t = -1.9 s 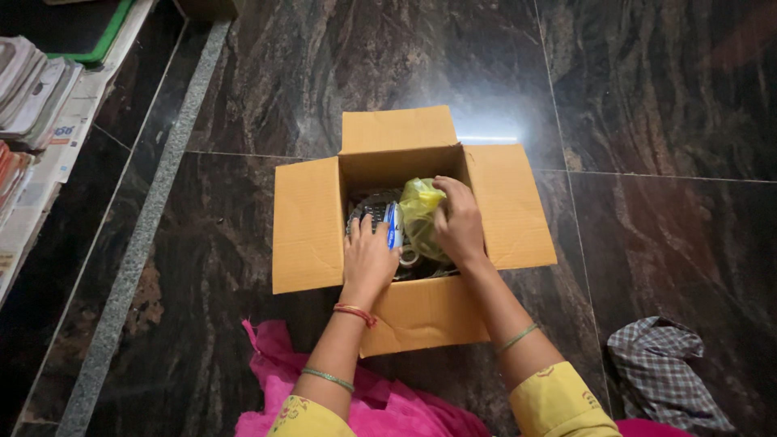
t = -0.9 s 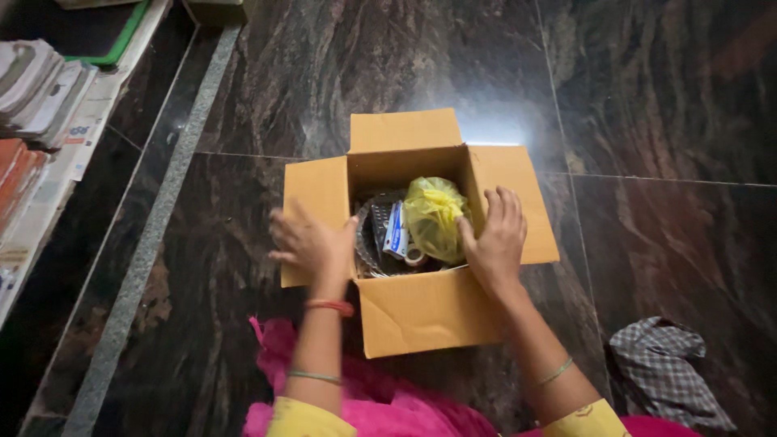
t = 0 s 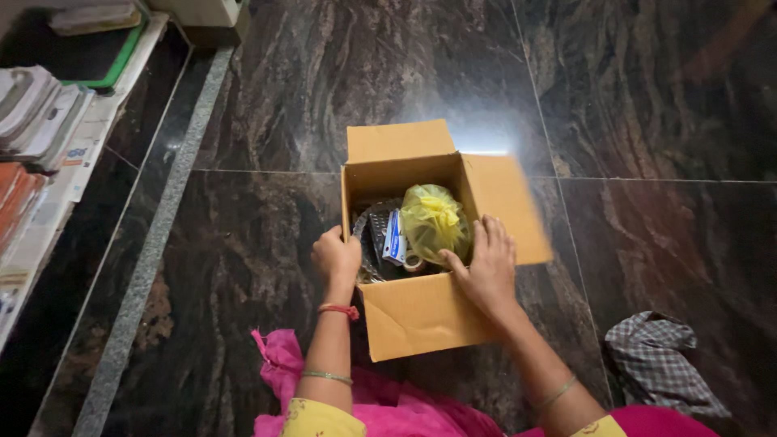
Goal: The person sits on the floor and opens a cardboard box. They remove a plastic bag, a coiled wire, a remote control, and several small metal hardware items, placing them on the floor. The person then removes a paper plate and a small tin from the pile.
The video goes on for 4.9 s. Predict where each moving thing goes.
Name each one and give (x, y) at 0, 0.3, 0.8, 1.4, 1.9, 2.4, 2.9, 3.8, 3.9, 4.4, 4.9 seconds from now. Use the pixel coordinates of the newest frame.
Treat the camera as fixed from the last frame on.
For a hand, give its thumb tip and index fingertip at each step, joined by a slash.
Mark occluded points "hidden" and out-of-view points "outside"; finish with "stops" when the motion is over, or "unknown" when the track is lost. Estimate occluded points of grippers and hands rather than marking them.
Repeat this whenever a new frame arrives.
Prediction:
cardboard box: (409, 233) (414, 225) (388, 210) (440, 209) (469, 220) (472, 220) (476, 206) (479, 210) (484, 207) (479, 195) (484, 189)
left hand: (352, 233)/(346, 229) (365, 227)/(353, 207) (403, 190)/(391, 182) (490, 201)/(477, 180) (536, 231)/(516, 206) (457, 221)/(426, 217) (474, 217)/(430, 196) (498, 234)/(471, 194) (499, 237)/(484, 197) (498, 230)/(489, 190) (497, 228)/(488, 190)
right hand: (444, 250)/(479, 219) (458, 253)/(488, 222) (457, 243)/(466, 225) (523, 241)/(504, 240) (555, 223)/(516, 224) (526, 228)/(512, 223) (539, 221)/(522, 219) (560, 222)/(536, 217) (567, 221)/(543, 217) (563, 218)/(540, 212) (569, 212)/(544, 208)

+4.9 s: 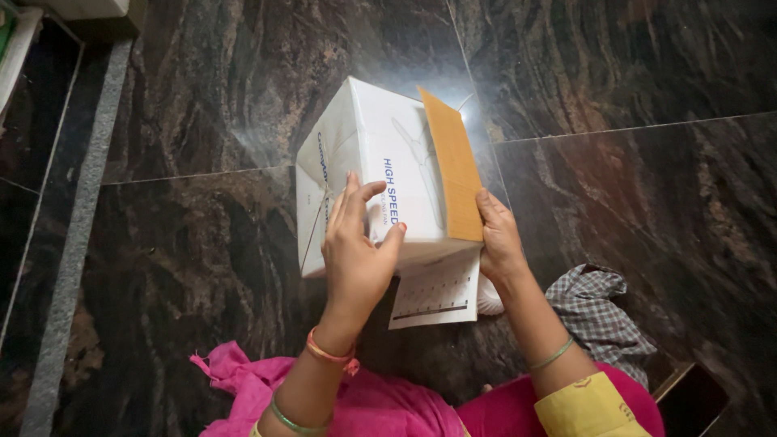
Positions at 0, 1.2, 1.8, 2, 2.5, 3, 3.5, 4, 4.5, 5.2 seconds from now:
cardboard box: (388, 180) (396, 167) (406, 149) (380, 150) (229, 196) (224, 216) (224, 225) (241, 202) (258, 225) (293, 224)
left hand: (396, 226)/(380, 186) (406, 226)/(391, 191) (383, 229)/(362, 184) (329, 219)/(285, 175) (71, 224)/(106, 217) (169, 244)/(143, 247) (175, 259)/(150, 240) (288, 266)/(264, 233) (306, 282)/(310, 282) (331, 304)/(333, 302)
right hand: (485, 190)/(461, 188) (500, 185)/(476, 179) (519, 180)/(489, 170) (471, 189)/(459, 160) (239, 259)/(254, 213) (187, 286)/(183, 255) (288, 230)/(297, 204) (302, 262)/(308, 240) (315, 246)/(316, 235) (257, 229)/(265, 231)

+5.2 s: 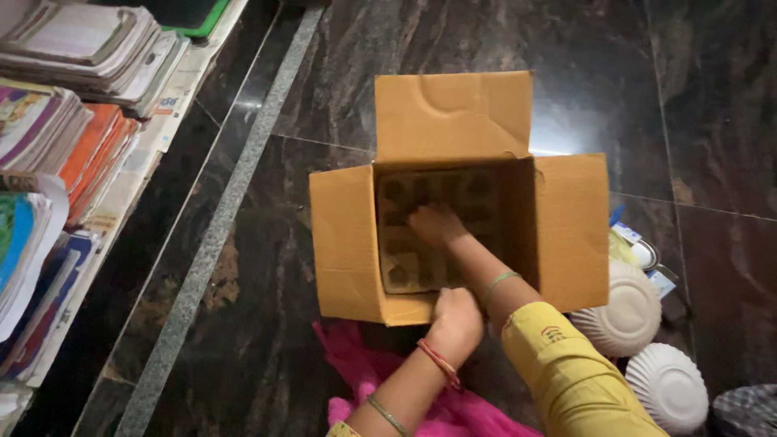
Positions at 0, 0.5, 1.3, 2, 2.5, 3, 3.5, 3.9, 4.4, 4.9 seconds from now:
cardboard box: (455, 231) (456, 230) (454, 224) (446, 227) (448, 226) (451, 230) (451, 227) (451, 220) (438, 211) (424, 207)
left hand: (474, 318)/(472, 316) (472, 319)/(470, 319) (473, 307)/(471, 308) (451, 301)/(453, 303) (461, 299)/(463, 294) (462, 295)/(464, 291) (464, 292)/(465, 290) (460, 286)/(459, 289) (447, 265)/(452, 266) (424, 260)/(425, 250)
right hand: (419, 226)/(423, 229) (419, 227)/(421, 228) (420, 223)/(419, 212) (476, 266)/(481, 263) (472, 269)/(473, 262) (473, 269)/(475, 265) (474, 271)/(478, 270) (477, 246)/(483, 240) (635, 288)/(635, 285) (587, 295)/(585, 294)

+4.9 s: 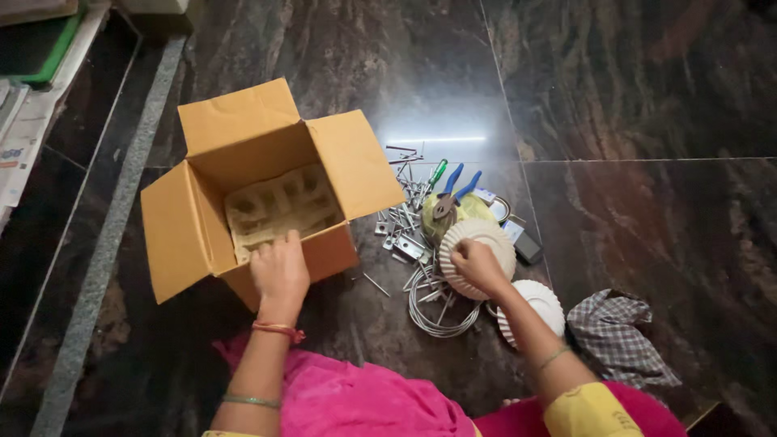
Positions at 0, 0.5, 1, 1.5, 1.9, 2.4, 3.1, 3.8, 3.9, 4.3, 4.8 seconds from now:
cardboard box: (267, 200) (284, 195) stops
larger foil-lined paper plate: (477, 257) (471, 252) (478, 237) (486, 217) (498, 216) (504, 218) (504, 218) (504, 218) (504, 218) (491, 216) (492, 216)
coiled wire: (443, 301) (443, 301) (443, 301) (443, 301) (454, 290) (465, 286) stops
left hand: (293, 252)/(292, 242) (413, 288)/(395, 271) (441, 297)/(406, 257) (456, 334)/(450, 277) (462, 321)/(459, 295) (460, 422)/(450, 411) outside/(653, 427) (483, 384)/(477, 357) (454, 314)/(448, 303) (419, 243)/(409, 236) (443, 236)/(433, 226)
right hand: (453, 253)/(454, 252) (474, 248)/(481, 232) (460, 279)/(467, 221) (481, 256)/(482, 211) (476, 262)/(480, 236) (507, 267)/(513, 241) (572, 226)/(580, 202) (482, 248)/(488, 239) (485, 244)/(490, 237) (505, 228)/(534, 218) (503, 232)/(525, 225)

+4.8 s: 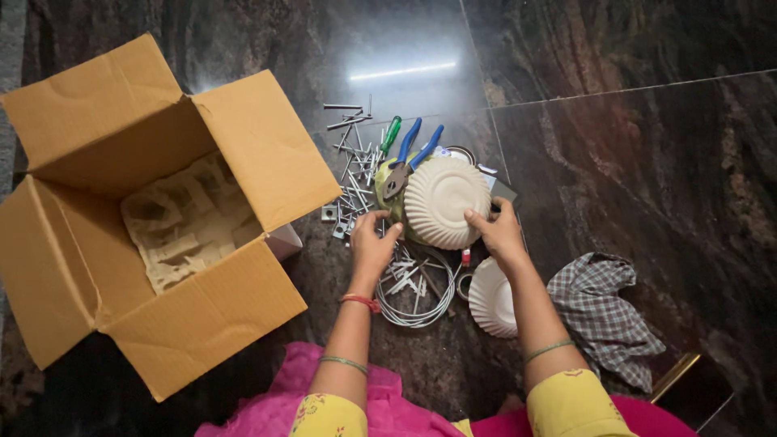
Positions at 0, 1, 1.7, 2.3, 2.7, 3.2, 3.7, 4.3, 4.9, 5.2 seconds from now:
larger foil-lined paper plate: (447, 203) (452, 210) (446, 208) (449, 210) (452, 207) (449, 205) (434, 193) (425, 193) (428, 189) (431, 190)
smaller foil-lined paper plate: (501, 297) (501, 297) (501, 297) (501, 297) (501, 297) (501, 297) (501, 297) (501, 297) (510, 309) (522, 248)
left hand: (397, 226)/(385, 214) (413, 240)/(398, 220) (416, 236)/(388, 210) (420, 234)/(393, 212) (421, 234)/(398, 214) (394, 203)/(420, 219) (400, 218)/(388, 198) (397, 221)/(387, 210) (400, 223)/(395, 210) (403, 221)/(396, 205)
right hand: (467, 213)/(493, 199) (482, 212)/(482, 209) (484, 287)/(500, 236) (477, 213)/(492, 204) (484, 201)/(482, 200) (472, 233)/(464, 217) (495, 267)/(489, 230) (494, 275)/(493, 251) (501, 298)/(484, 264) (542, 247)/(539, 237)

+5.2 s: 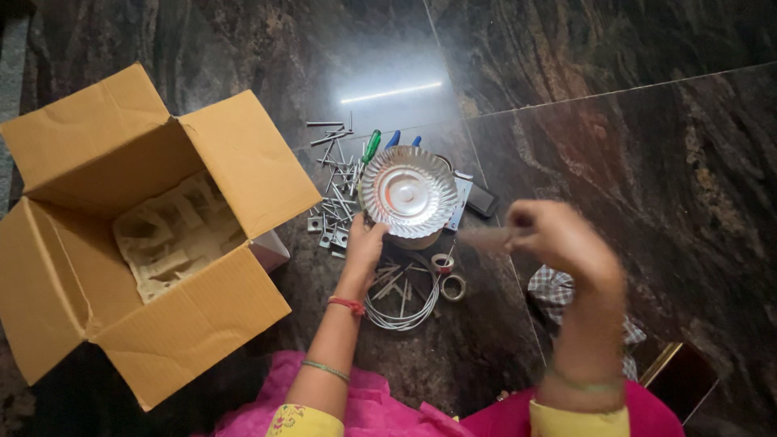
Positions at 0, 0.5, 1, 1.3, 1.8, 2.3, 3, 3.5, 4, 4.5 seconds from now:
larger foil-lined paper plate: (408, 192) (410, 207) (418, 198) (434, 197) (365, 171) (345, 176) (363, 176) (414, 200) (488, 206) (521, 210)
smaller foil-lined paper plate: (488, 239) (436, 178) (424, 191) (437, 194) (367, 170) (349, 176) (366, 178) (423, 203) (491, 209) (521, 213)
black remote-like device: (481, 200) hidden hidden hidden (470, 200) (465, 196) (456, 189) (456, 184) (457, 175) (457, 175)
left hand: (386, 225)/(380, 210) (390, 226)/(388, 212) (391, 224)/(388, 204) (397, 215)/(397, 199) (346, 203)/(328, 189) (340, 210)/(314, 203) (352, 208)/(323, 200) (398, 219)/(386, 202) (444, 240)/(443, 227) (447, 251)/(447, 242)
right hand: (515, 242)/(512, 233) (466, 212)/(464, 205) (473, 191)/(489, 168) (474, 195)/(491, 177) (468, 200)/(477, 195) (433, 210)/(438, 196) (458, 210)/(483, 192) (470, 182)/(460, 179) (518, 198)/(525, 187) (552, 222)/(557, 215)

